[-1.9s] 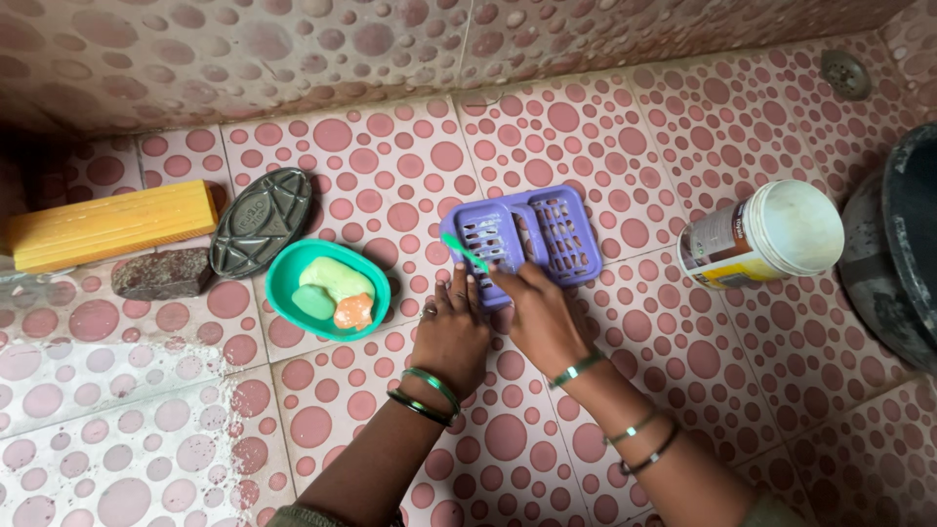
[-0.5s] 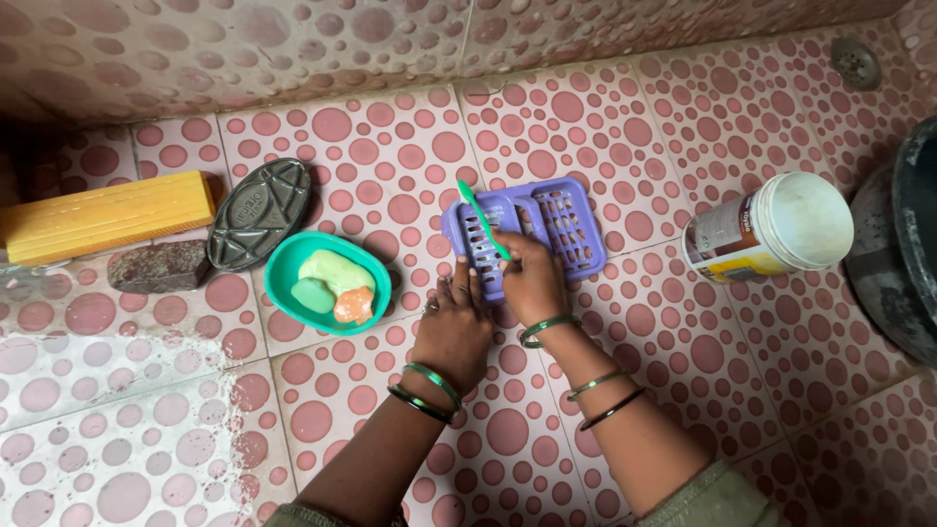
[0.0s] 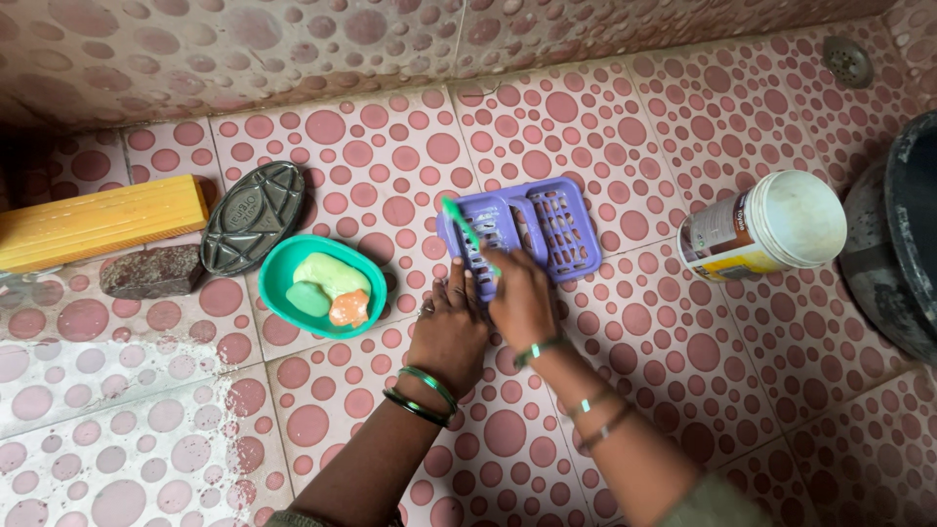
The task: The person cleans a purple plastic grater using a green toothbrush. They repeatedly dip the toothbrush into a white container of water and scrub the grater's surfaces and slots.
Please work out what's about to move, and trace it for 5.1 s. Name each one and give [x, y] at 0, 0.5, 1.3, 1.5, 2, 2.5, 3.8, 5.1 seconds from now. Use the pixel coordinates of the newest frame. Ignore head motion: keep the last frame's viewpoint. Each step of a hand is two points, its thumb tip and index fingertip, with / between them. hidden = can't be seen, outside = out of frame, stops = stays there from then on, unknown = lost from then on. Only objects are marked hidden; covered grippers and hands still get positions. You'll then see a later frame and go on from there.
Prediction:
green toothbrush: [471, 237] [488, 267] [483, 251] [510, 235] [485, 268] [500, 300] [536, 286] [535, 301]
left hand: [486, 337]/[466, 281] [471, 338]/[465, 277] [470, 333]/[463, 274] [470, 336]/[462, 275] [484, 341]/[464, 273] [476, 340]/[465, 271] [488, 311]/[488, 322] [488, 305]/[496, 309]
right hand: [509, 280]/[485, 247] [515, 306]/[496, 274] [515, 309]/[495, 264] [525, 303]/[515, 256] [521, 311]/[497, 278] [535, 343]/[508, 309] [577, 309]/[554, 289] [571, 330]/[552, 308]

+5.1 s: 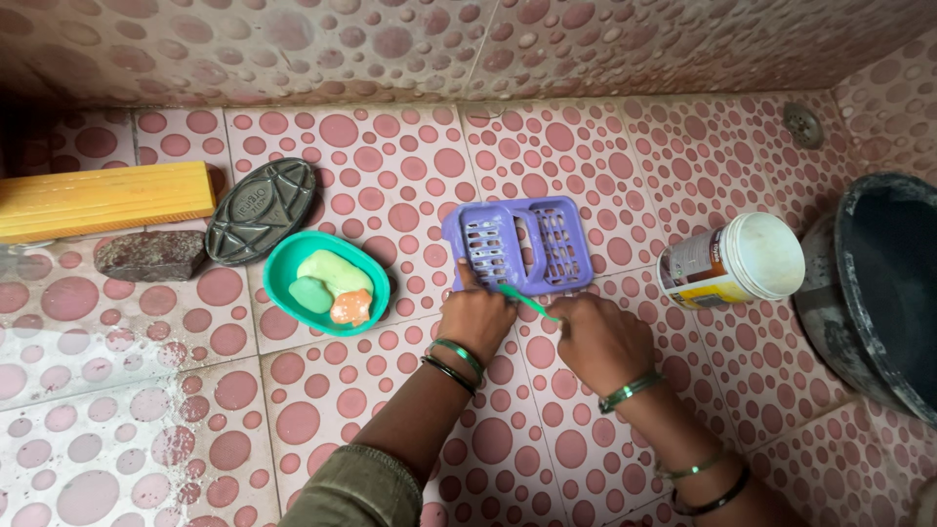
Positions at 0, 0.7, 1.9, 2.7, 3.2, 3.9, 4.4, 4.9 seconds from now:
green toothbrush: [534, 306] [542, 297] [498, 289] [506, 245] [520, 265] [521, 289] [534, 299] [530, 300]
right hand: [567, 334]/[550, 313] [579, 322]/[562, 304] [539, 339]/[522, 308] [530, 296]/[516, 257] [550, 310]/[532, 274] [554, 339]/[533, 304] [573, 334]/[550, 303] [569, 340]/[545, 308]

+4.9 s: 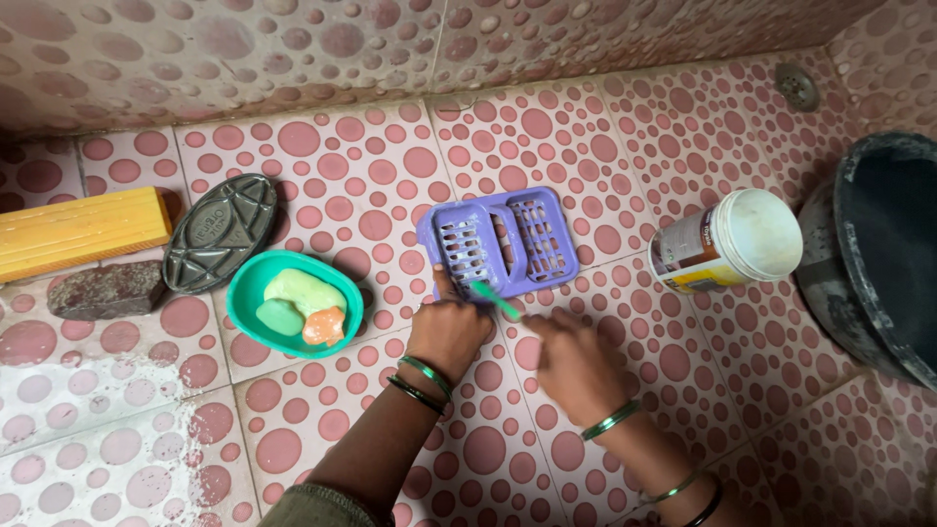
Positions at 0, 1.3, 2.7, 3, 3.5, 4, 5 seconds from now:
green toothbrush: [508, 309] [474, 290] [467, 255] [461, 256] [468, 276] [475, 253] [556, 291]
left hand: [464, 332]/[467, 337] [467, 323]/[468, 333] [467, 343]/[466, 343] [454, 336]/[460, 338] [447, 332]/[454, 334] [452, 330]/[454, 335] [460, 315]/[465, 310]
right hand: [550, 348]/[524, 316] [516, 338]/[499, 309] [504, 308]/[482, 269] [497, 316]/[477, 274] [504, 320]/[479, 286] [487, 318]/[484, 266] [594, 325]/[569, 291]

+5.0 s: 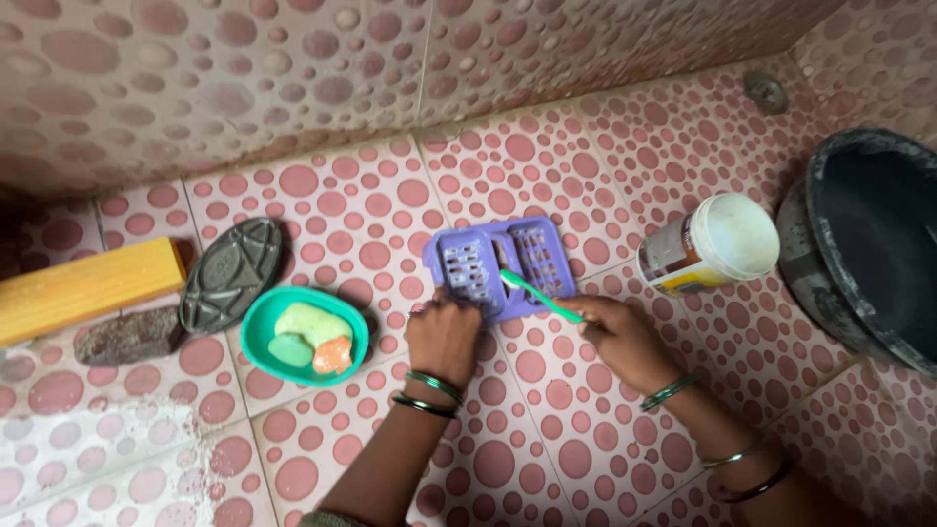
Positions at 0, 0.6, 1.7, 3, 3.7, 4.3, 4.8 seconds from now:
purple slotted plastic tray (grater): [501, 268] [511, 246] hidden hidden hidden hidden hidden
green toothbrush: [543, 299] [614, 234] hidden hidden hidden hidden hidden
left hand: [456, 329]/[460, 324] [521, 267]/[503, 264] unknown
right hand: [581, 327]/[555, 298] [655, 272]/[629, 233] unknown

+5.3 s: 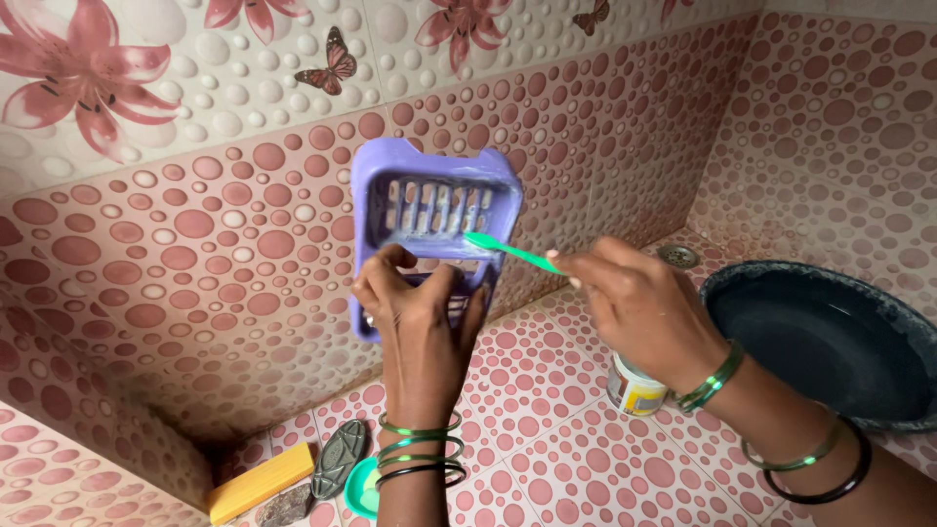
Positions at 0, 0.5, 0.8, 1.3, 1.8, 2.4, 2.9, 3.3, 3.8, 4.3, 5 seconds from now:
purple slotted plastic tray (grater): [432, 246] [411, 242] [432, 257] [467, 271] [461, 279] [484, 284] [473, 260] [464, 263] [448, 273] stops
green toothbrush: [531, 259] [547, 242] [537, 259] [546, 267] [534, 276] [547, 223] [547, 238] [527, 245] [512, 269] [525, 259] [519, 245]
left hand: [483, 294]/[458, 275] [461, 281]/[431, 268] [438, 263]/[410, 273] [463, 265]/[448, 284] [456, 280]/[442, 292] [487, 289]/[465, 304] [470, 278]/[452, 295] [469, 266]/[449, 282] [476, 270]/[428, 291] [471, 266]/[403, 226] [478, 271]/[417, 229]
right hand: [585, 280]/[558, 262] [601, 268]/[572, 241] [575, 287]/[549, 253] [584, 289]/[562, 262] [575, 288]/[546, 274] [579, 255]/[563, 230] [569, 268]/[547, 235] [565, 278]/[534, 236] [550, 306]/[526, 272] [584, 293]/[542, 253] [553, 284]/[531, 249]

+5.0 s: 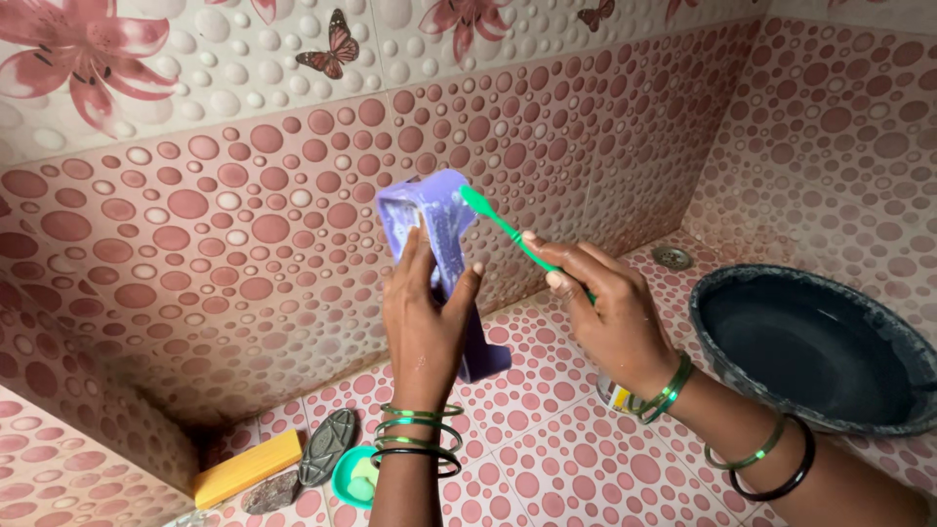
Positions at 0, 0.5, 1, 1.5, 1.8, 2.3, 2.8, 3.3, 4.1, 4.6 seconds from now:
purple slotted plastic tray (grater): [442, 268] [420, 246] [418, 244] [428, 244] [429, 241] [480, 233] [504, 234] [501, 237] [487, 258] [482, 257]
green toothbrush: [521, 240] [535, 231] [536, 245] [556, 245] [559, 244] [599, 238] [616, 231] [587, 231] [566, 239] [586, 230]
left hand: [478, 265]/[419, 221] [477, 287]/[471, 220] [469, 281]/[480, 229] [471, 291]/[477, 232] [476, 281]/[480, 227] [522, 287]/[525, 227] [545, 281]/[557, 226] [492, 267]/[501, 229] [479, 272]/[470, 251] [472, 271]/[463, 255]
right hand: [553, 280]/[533, 244] [564, 275]/[543, 239] [577, 286]/[552, 256] [590, 279]/[565, 252] [590, 274]/[565, 245] [632, 267]/[608, 243] [639, 258]/[616, 229] [619, 268]/[598, 236] [608, 282]/[585, 254] [612, 261]/[591, 229]

